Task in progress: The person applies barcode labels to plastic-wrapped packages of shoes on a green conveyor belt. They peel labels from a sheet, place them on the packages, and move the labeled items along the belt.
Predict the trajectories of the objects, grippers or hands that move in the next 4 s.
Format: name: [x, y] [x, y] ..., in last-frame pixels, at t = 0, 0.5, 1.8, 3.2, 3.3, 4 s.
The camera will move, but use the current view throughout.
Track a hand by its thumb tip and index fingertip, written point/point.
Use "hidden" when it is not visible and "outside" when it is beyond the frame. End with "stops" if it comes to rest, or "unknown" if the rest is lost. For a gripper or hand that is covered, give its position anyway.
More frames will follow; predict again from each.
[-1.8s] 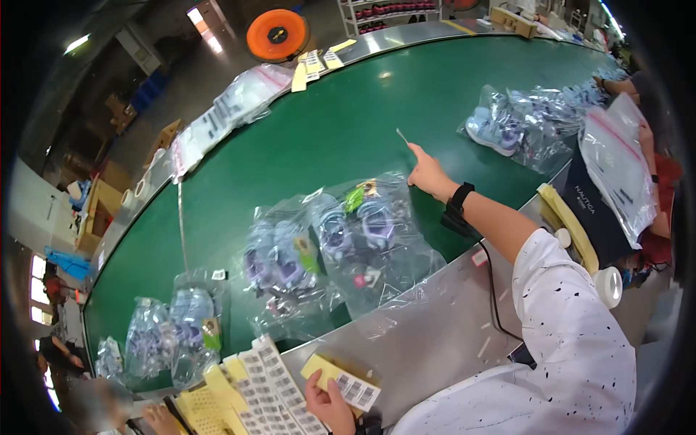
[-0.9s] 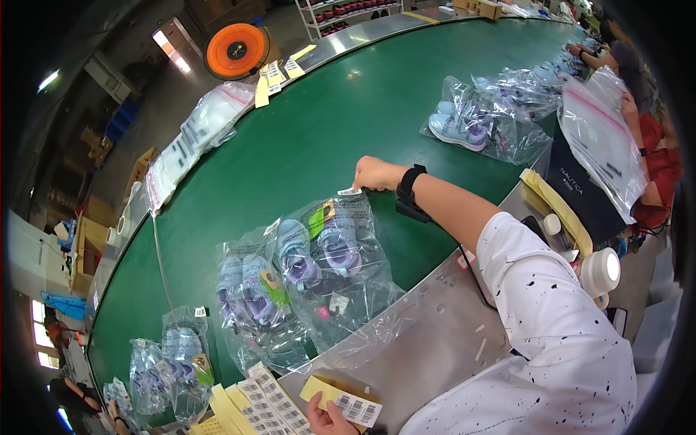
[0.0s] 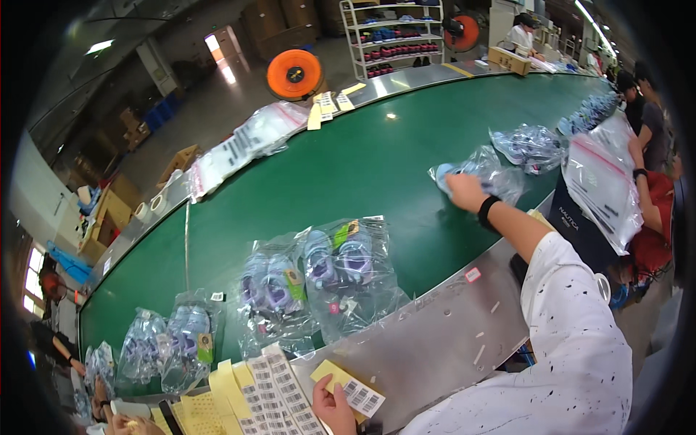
yellow barcode label strip: [347, 388] [343, 386] [381, 384] [369, 380] [367, 379] [373, 386]
white barcode label: [372, 402] [367, 393] [380, 390] [363, 200] [364, 200] [338, 220]
white barcode label: [361, 396] [352, 385] hidden [379, 382] [377, 384] [385, 390]
bagged pair of blue shoes: [481, 179] [353, 243] stops
bagged pair of blue shoes: [530, 147] [530, 147] [530, 147] [530, 147] [530, 147] [513, 156]
left hand: [337, 387]/[331, 377] [328, 382]/[324, 374] [378, 385]/[377, 376] [357, 378]/[350, 369] [354, 379]/[348, 371] [360, 381]/[356, 374]
right hand: [454, 192]/[450, 183] [321, 273]/[320, 269] [388, 375]/[387, 372] [362, 200]/[366, 199] [362, 202]/[367, 195] [490, 164]/[488, 157]

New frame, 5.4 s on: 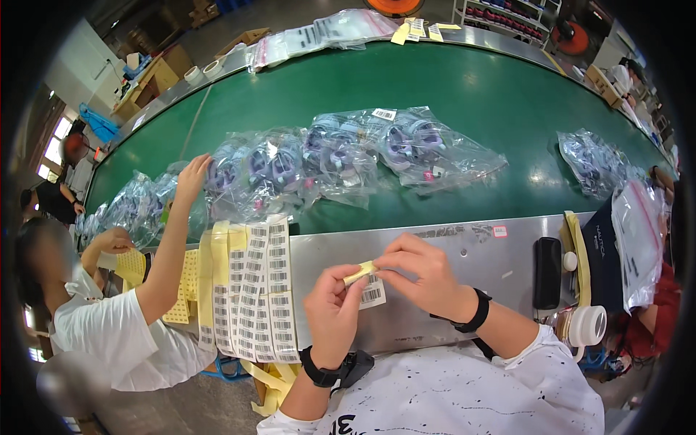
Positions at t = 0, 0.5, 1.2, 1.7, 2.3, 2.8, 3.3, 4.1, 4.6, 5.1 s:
yellow barcode label strip: [365, 281] [369, 275] [358, 279] [362, 290] [366, 288] [369, 288] [371, 286] [386, 260] [384, 261] [391, 266]
white barcode label: [370, 278] [374, 273] [458, 77] [408, 112] [399, 121] [378, 118] stops
bagged pair of blue shoes: [593, 163] [593, 163] [593, 163] [593, 163] [593, 163] [580, 159] [526, 143] [468, 148] stops
left hand: [361, 281]/[355, 269] [366, 274]/[362, 265] [341, 267]/[334, 254] [345, 283]/[342, 277] [348, 281]/[343, 274] [344, 276]/[344, 271] [352, 267]/[352, 259] [399, 275]/[398, 260] [391, 273]/[390, 259] [396, 277]/[396, 263]
right hand: [383, 272]/[384, 267] [387, 269]/[390, 265] [468, 81]/[470, 83] [411, 112]/[414, 113] [400, 123]/[406, 116] [560, 142]/[561, 142] [486, 135]/[484, 126] [421, 261]/[418, 252] [428, 275]/[421, 264] [422, 275]/[419, 265]

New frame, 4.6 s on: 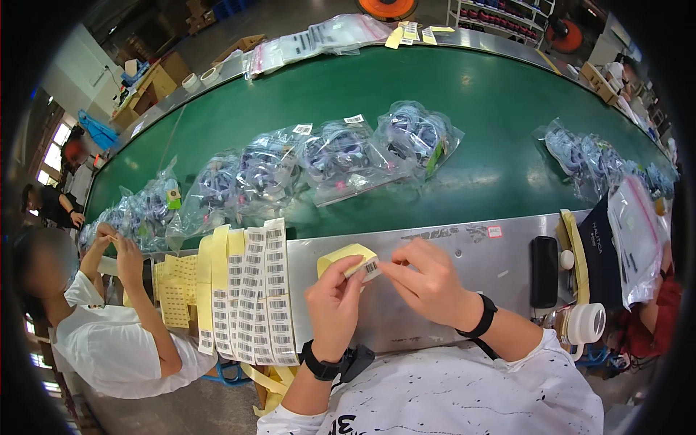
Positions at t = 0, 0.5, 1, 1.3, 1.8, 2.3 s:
yellow barcode label strip: [352, 260] [361, 265] [366, 263] [366, 263] [354, 260] [347, 256]
left hand: [361, 273]/[360, 258] [367, 276]/[368, 262] [365, 270]/[365, 256] [367, 272]/[368, 254] [359, 271]/[358, 250] [351, 266]/[349, 239]
right hand: [398, 274]/[389, 262] [393, 274]/[387, 264] [396, 278]/[385, 263] [383, 271]/[379, 259] [371, 273]/[370, 262] [364, 269]/[365, 258]

